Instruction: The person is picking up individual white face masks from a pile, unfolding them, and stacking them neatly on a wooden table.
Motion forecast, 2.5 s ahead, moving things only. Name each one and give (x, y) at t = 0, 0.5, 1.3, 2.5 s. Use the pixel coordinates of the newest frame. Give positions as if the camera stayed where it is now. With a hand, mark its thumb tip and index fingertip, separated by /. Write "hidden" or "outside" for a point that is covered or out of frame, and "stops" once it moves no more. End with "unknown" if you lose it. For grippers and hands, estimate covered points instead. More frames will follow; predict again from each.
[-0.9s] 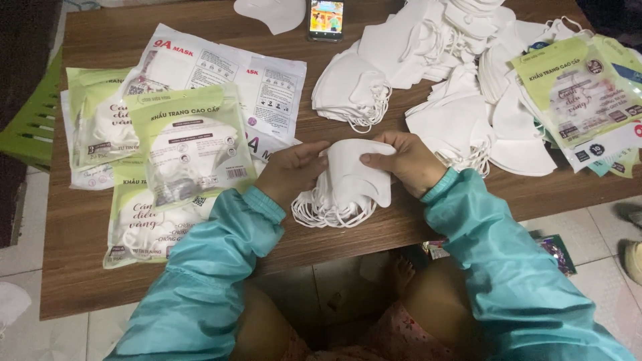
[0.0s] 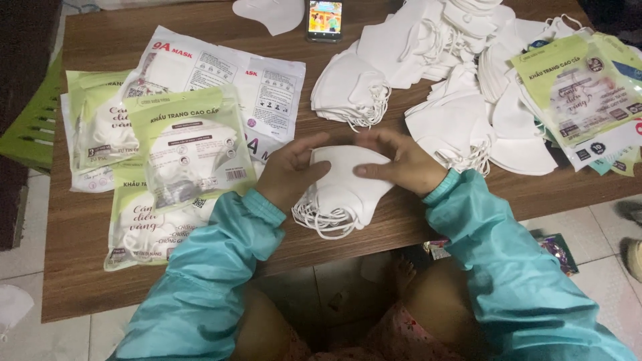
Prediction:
white folded face mask: (350, 180) (342, 170) (342, 170) hidden
white folded face mask: (449, 121) (449, 121) (430, 131) (351, 172)
left hand: (328, 165)/(325, 137) (327, 164)/(316, 107) (318, 164)/(326, 152) (322, 154)/(321, 152)
right hand: (355, 177)/(356, 142) (369, 153)/(369, 142) (437, 132)/(451, 119) (371, 157)/(373, 150)

